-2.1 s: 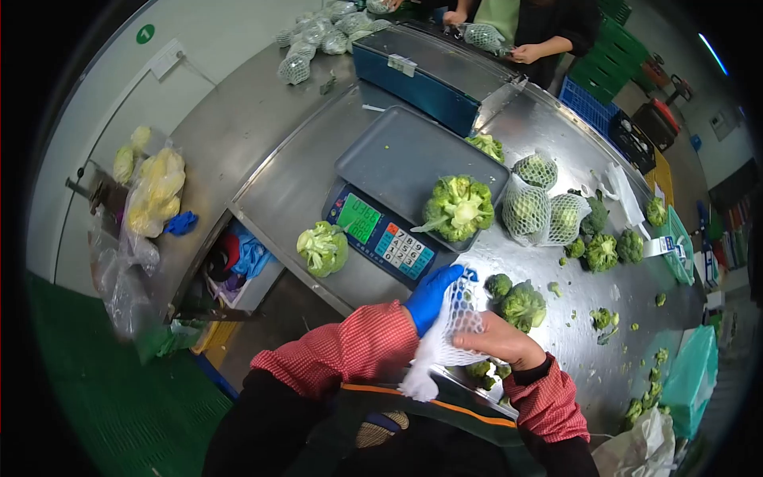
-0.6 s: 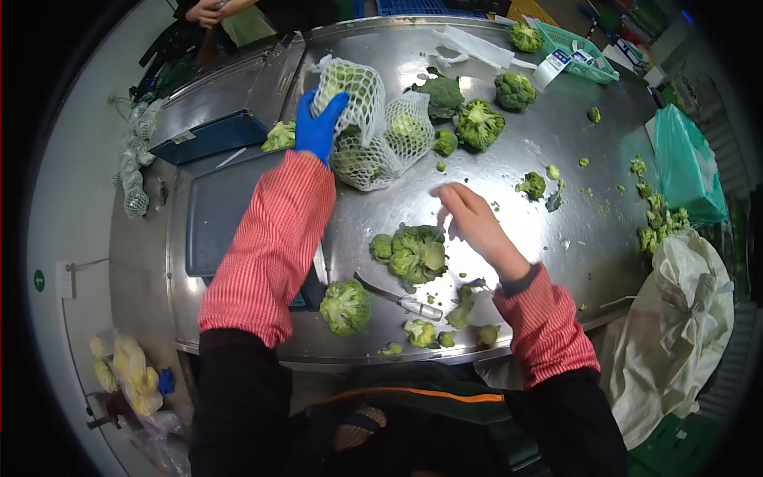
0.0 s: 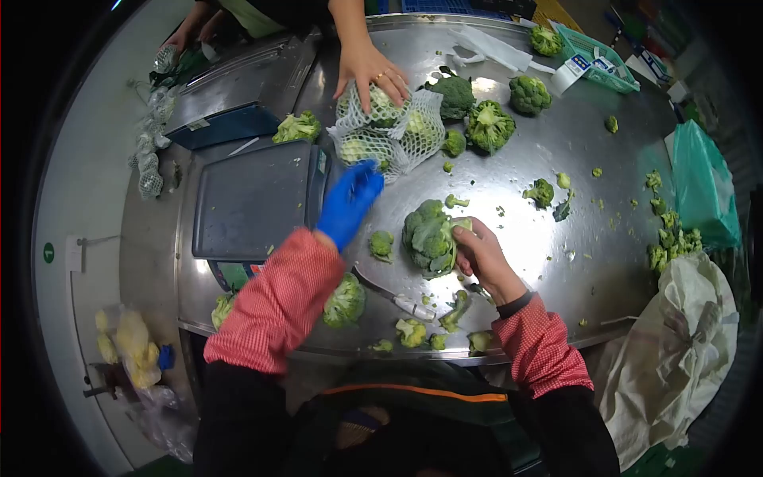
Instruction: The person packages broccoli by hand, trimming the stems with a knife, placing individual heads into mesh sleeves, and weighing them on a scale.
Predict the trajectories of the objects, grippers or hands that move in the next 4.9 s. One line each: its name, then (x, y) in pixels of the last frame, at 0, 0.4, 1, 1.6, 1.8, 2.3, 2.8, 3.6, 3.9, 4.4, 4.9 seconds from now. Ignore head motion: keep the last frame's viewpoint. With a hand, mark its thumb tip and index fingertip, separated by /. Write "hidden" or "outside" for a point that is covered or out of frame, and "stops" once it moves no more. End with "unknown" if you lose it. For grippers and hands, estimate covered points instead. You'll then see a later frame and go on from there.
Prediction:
leafy broccoli head: (430, 237) (259, 236) (260, 230) stops
small pale broccoli floret: (612, 123) (612, 123) (612, 123) (612, 123) (612, 123) (612, 123) (612, 123) (603, 121) (566, 142) (483, 223) (366, 271)
left hand: (371, 177)/(369, 163) (354, 305)/(361, 307) (326, 319)/(333, 316) (406, 307)/(410, 309) (454, 306)/(457, 311) (485, 295)/(485, 298) (479, 274)/(480, 280) (485, 223)/(488, 229) (502, 207)/(504, 210) (462, 234)/(466, 219) (349, 282)/(349, 252)
right hand: (455, 230)/(450, 227) (262, 245)/(263, 210) (371, 275)/(374, 250) (474, 301)/(485, 286) (555, 302)/(566, 296) (642, 277)/(649, 273) (577, 191)/(576, 192) (600, 122)/(607, 121) (585, 143)/(569, 127) (517, 216)/(487, 209) (369, 302)/(365, 259)

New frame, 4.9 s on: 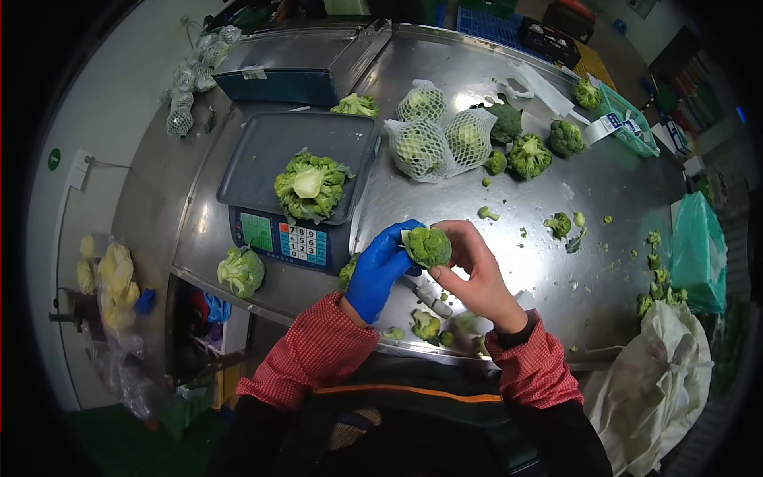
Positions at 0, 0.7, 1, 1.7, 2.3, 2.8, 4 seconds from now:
small pale broccoli floret: (427, 246) (359, 182) (287, 150) (289, 166) stops
bunch of white mesh sleeves: hidden hidden hidden hidden hidden (687, 333) (472, 266)
left hand: (410, 251)/(415, 224) (291, 219)/(264, 198) (293, 207)/(261, 182) (293, 190)/(270, 168) (431, 289)/(428, 250) (520, 355)/(529, 343) (419, 271)/(437, 287)
right hand: (434, 270)/(439, 230) (366, 190)/(359, 165) (290, 144)/(277, 141) (319, 154)/(318, 129) (710, 350)/(720, 345) (674, 351)/(680, 345) (441, 304)/(444, 288)

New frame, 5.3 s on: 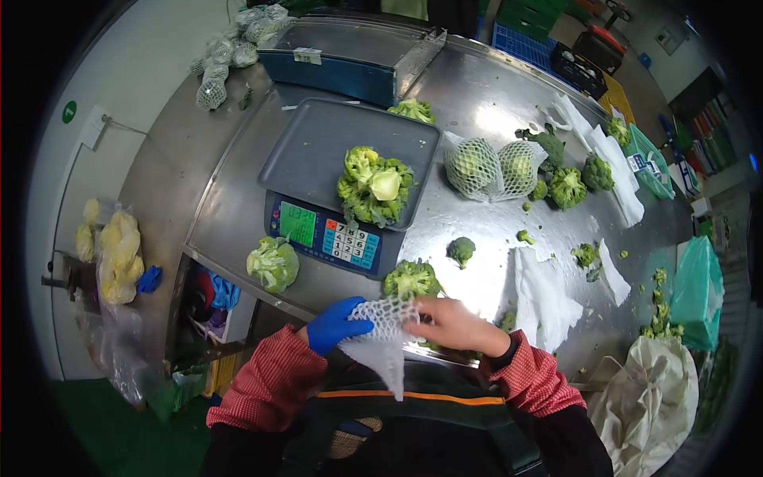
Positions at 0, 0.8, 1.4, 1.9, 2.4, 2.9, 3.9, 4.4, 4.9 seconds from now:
leafy broccoli head: (376, 191) (376, 191) (376, 191) (376, 191) (376, 191) (376, 191) (376, 195) (392, 356) (403, 245)
small dark broccoli floret: (460, 250) (461, 223) (406, 152) (371, 154) (369, 162) (366, 174) hidden hidden hidden
white mesh sleeve: (381, 334) (359, 243) (353, 314) (366, 308) (345, 307) (309, 326) (382, 190) (400, 339) (392, 237)
left hand: (370, 327)/(383, 313) (345, 196)/(312, 153) (327, 258)/(322, 240) (327, 239)/(332, 230) (326, 226)/(334, 216) (322, 233)/(332, 215) (345, 153)/(366, 171) (353, 289)/(385, 299) (392, 244)/(414, 234)
right hand: (412, 327)/(407, 315) (459, 232)/(466, 211) (422, 138)/(409, 144) (370, 157)/(366, 138) (346, 181)/(329, 161) (361, 233)/(368, 203) (431, 178)/(418, 199) (475, 303)/(453, 312) (451, 240)/(425, 238)

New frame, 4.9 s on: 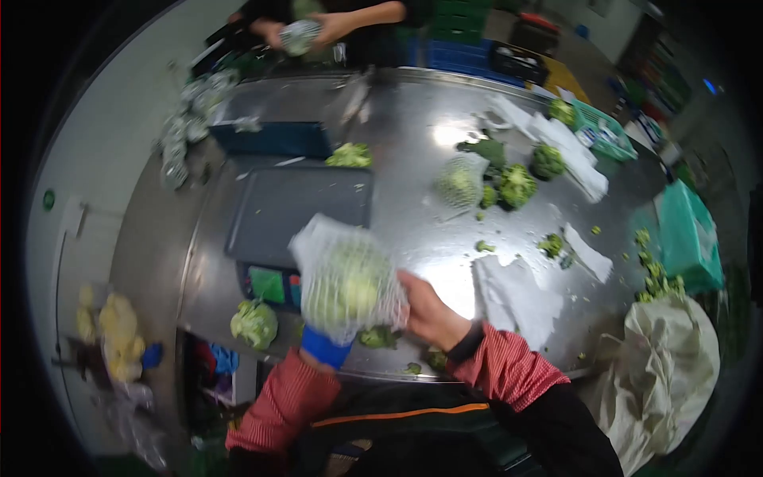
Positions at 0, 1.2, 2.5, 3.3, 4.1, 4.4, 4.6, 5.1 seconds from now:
leafy broccoli head: (352, 286) (339, 221) (277, 84) stops
round broccoli head: (547, 162) (547, 162) (549, 166) (331, 229) (336, 220) stops
white mesh sleeve: (347, 280) (345, 229) (276, 86) stops
white mesh sleeve: hidden hidden hidden hidden hidden (522, 283) (495, 303) (375, 351)
left hand: (336, 289)/(354, 275) (343, 226)/(328, 197) (476, 215)/(468, 195) (430, 334)/(430, 325) (492, 284)/(477, 269) (481, 283)/(460, 257) (482, 263)/(476, 259) (394, 292)/(413, 294)
right hand: (393, 273)/(368, 277) (349, 210)/(358, 199) (561, 163)/(558, 166) (349, 255)/(350, 213) (505, 260)/(508, 262) (530, 238)/(532, 224) (490, 245)/(490, 223) (409, 275)/(413, 273)

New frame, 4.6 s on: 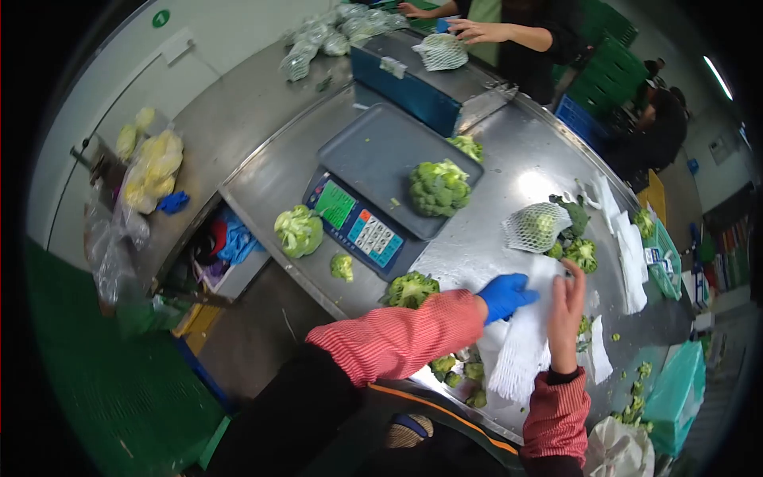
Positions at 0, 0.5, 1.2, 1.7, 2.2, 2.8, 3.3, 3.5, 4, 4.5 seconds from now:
round broccoli head: (439, 188) (439, 188) (439, 188) (439, 188) (431, 205) (474, 287) (487, 200) (499, 199) (508, 188) (508, 188)
dark green broccoli head: (572, 217) (572, 217) (572, 217) (572, 217) (572, 217) (572, 217) (572, 217) (572, 217) (589, 208) (517, 255)
white mesh sleeve: (527, 334) (401, 311) (390, 281) (446, 266) (436, 206) (471, 290) (488, 204) (498, 196) (508, 190) (508, 190)
left hand: (536, 296)/(530, 290) (459, 274)/(469, 287) (415, 240)/(437, 247) (416, 249)/(423, 251) (416, 147)/(441, 173) (466, 261)/(464, 226) (502, 200)/(490, 178) (514, 202)/(504, 179) (510, 255)/(514, 244) (513, 245)/(511, 213)
right hand: (555, 283)/(564, 266) (484, 266)/(484, 268) (442, 250)/(448, 262) (497, 228)/(489, 225) (496, 201)/(475, 212) (516, 283)/(486, 275) (574, 248)/(572, 251) (595, 225)/(608, 227) (599, 207)/(597, 208) (543, 252)/(497, 260)

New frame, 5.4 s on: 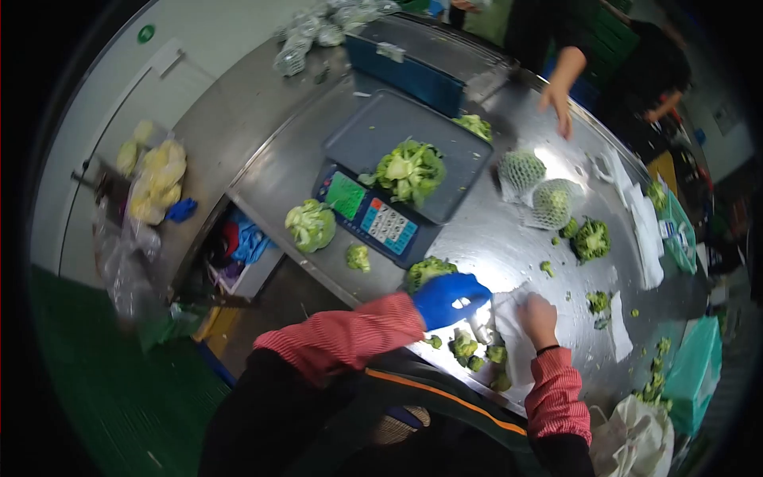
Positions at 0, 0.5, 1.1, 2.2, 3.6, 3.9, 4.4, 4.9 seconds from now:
dark green broccoli head: (410, 171) (410, 171) (410, 171) (410, 171) (516, 181) stops
light green broccoli head: (591, 240) (591, 240) (591, 240) (591, 240) (591, 235) (582, 244) (547, 256) (422, 177)
white mesh sleeve: (515, 312) (580, 289) (493, 299) (416, 169) (518, 182) stops
left hand: (483, 303)/(487, 293) (508, 313)/(513, 291) (526, 272)/(533, 258) (376, 151)/(367, 162) (524, 185)/(502, 172) (519, 218)/(509, 194) (551, 277)/(547, 232) (468, 321)/(471, 314)
right hand: (523, 308)/(530, 305) (597, 266)/(602, 260) (554, 267)/(561, 264) (465, 150)/(456, 163) (593, 241)/(622, 234) (608, 242)/(600, 241) (588, 259)/(577, 247) (432, 169)/(460, 161)

